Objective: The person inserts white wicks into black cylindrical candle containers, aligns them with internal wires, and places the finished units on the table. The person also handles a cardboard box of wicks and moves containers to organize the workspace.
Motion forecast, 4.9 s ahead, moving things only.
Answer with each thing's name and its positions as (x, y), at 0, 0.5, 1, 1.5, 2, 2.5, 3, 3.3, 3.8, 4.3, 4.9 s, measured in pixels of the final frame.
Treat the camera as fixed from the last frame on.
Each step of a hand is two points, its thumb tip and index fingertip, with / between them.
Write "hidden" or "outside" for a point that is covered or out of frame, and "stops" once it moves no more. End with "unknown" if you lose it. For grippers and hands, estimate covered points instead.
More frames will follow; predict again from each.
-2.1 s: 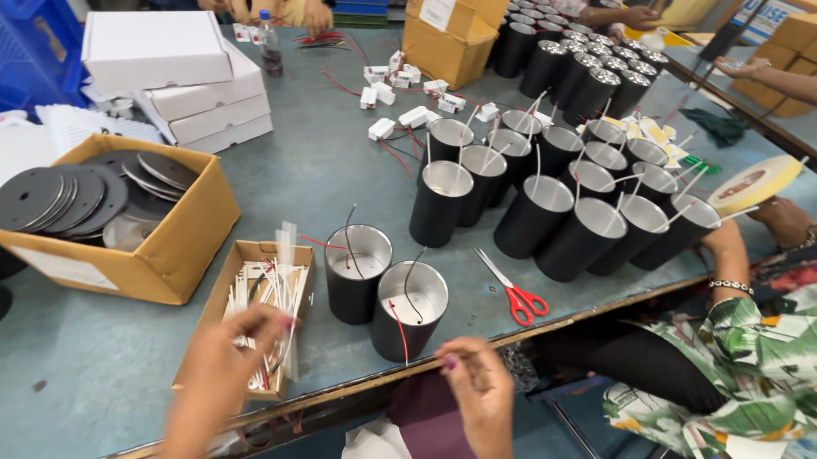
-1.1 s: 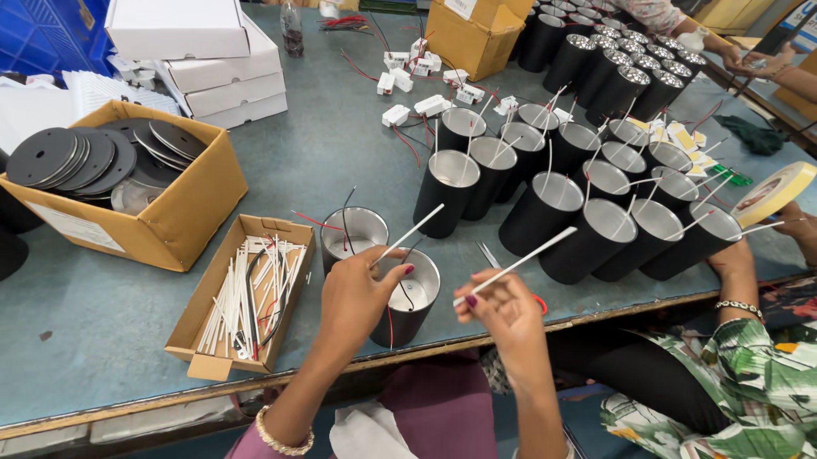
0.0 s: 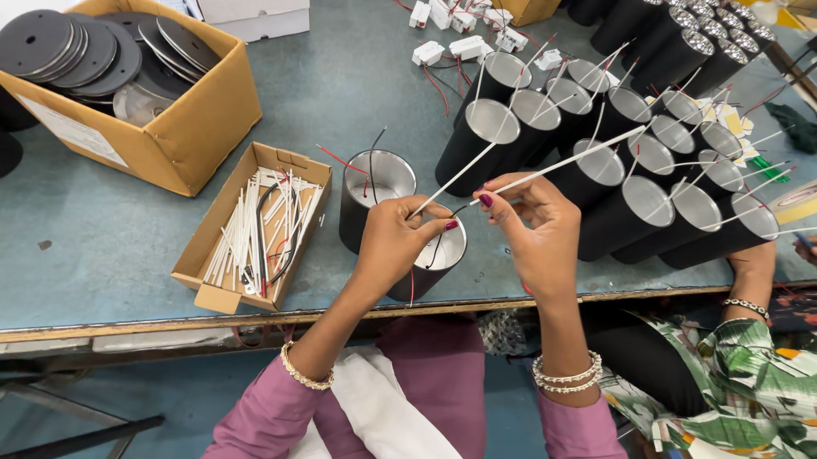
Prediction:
thin white wick tube: (559, 164) (527, 177) (516, 191) (477, 185) (483, 206) (449, 193) (415, 188) (445, 186) (403, 176) (431, 155) (431, 155)
thin white wick tube: (452, 181) (459, 183) (462, 206) (464, 204) (379, 212) (327, 258) (337, 283) (347, 284) (349, 282) (310, 193) (333, 160)
left hand: (450, 223)/(447, 220) (456, 225)/(449, 222) (446, 245)/(438, 235) (441, 248)/(435, 238) (381, 245)/(383, 241) (336, 280)/(343, 273) (342, 269)/(343, 261) (346, 271)/(346, 263) (345, 270)/(346, 264) (331, 222)/(367, 223) (351, 169)/(376, 160)
right hand: (483, 197)/(486, 189) (461, 211)/(467, 208) (473, 221)/(467, 213) (447, 230)/(462, 228) (445, 238)/(444, 230) (437, 233)/(436, 229) (410, 247)/(414, 241) (421, 238)/(425, 235) (409, 247)/(429, 246) (391, 241)/(386, 233) (392, 231)/(391, 235)

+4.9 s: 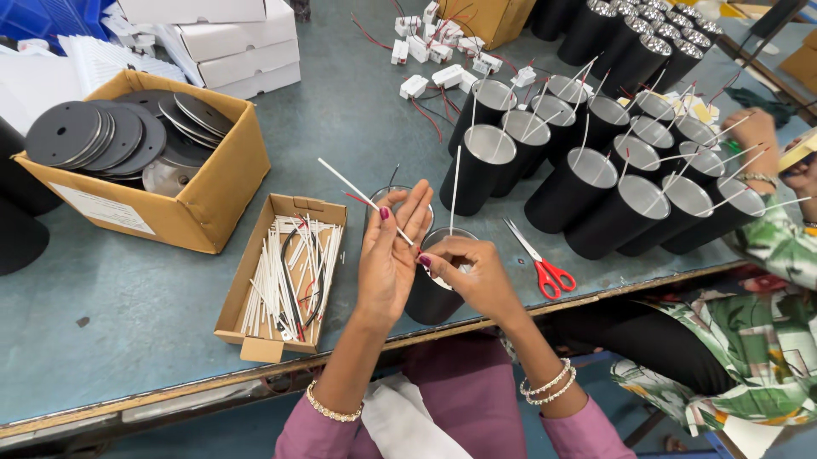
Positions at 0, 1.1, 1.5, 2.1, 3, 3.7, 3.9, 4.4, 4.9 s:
thin white wick tube: (454, 191) (454, 191) (454, 191) (454, 191) (454, 191) (454, 191) (454, 191) (451, 184) (490, 218)
thin white wick tube: (365, 201) (480, 208) (501, 221) hidden hidden hidden hidden hidden hidden
left hand: (383, 208)/(404, 195) (433, 251)/(432, 237) (434, 274)/(427, 252) (408, 286)/(414, 263) (431, 252)/(424, 241) (442, 244)/(431, 242) (441, 242)/(431, 243) (435, 238)/(435, 219) (466, 280)/(461, 258)
right hand: (427, 260)/(424, 263) (457, 240)/(452, 234) (457, 244)/(453, 236) (432, 263)/(432, 261) (433, 256)/(429, 243) (444, 231)/(446, 231) (446, 230)/(447, 229) (445, 208)/(445, 186) (481, 239)/(481, 234)

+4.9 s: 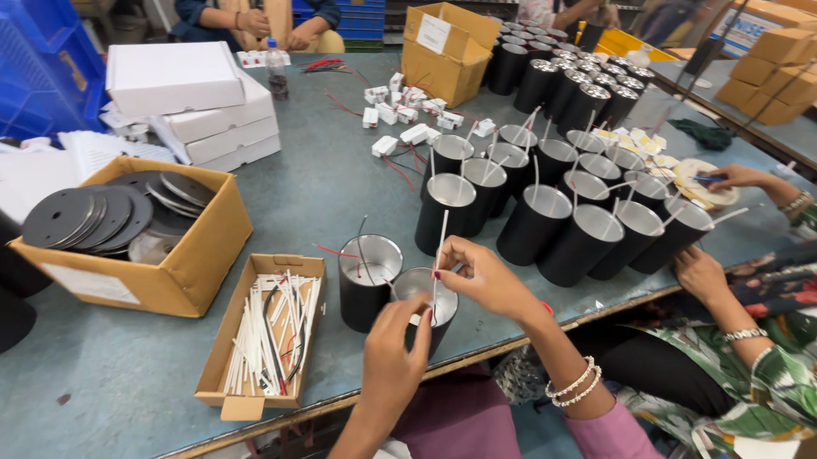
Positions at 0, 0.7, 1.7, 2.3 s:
thin white wick tube: (439, 255) (466, 269) (458, 271) (446, 275)
left hand: (425, 315)/(418, 295) (435, 306)/(433, 305) stops
right hand: (437, 275)/(438, 271) (456, 289)/(448, 283) (460, 290)/(456, 290) (450, 300)/(451, 302)

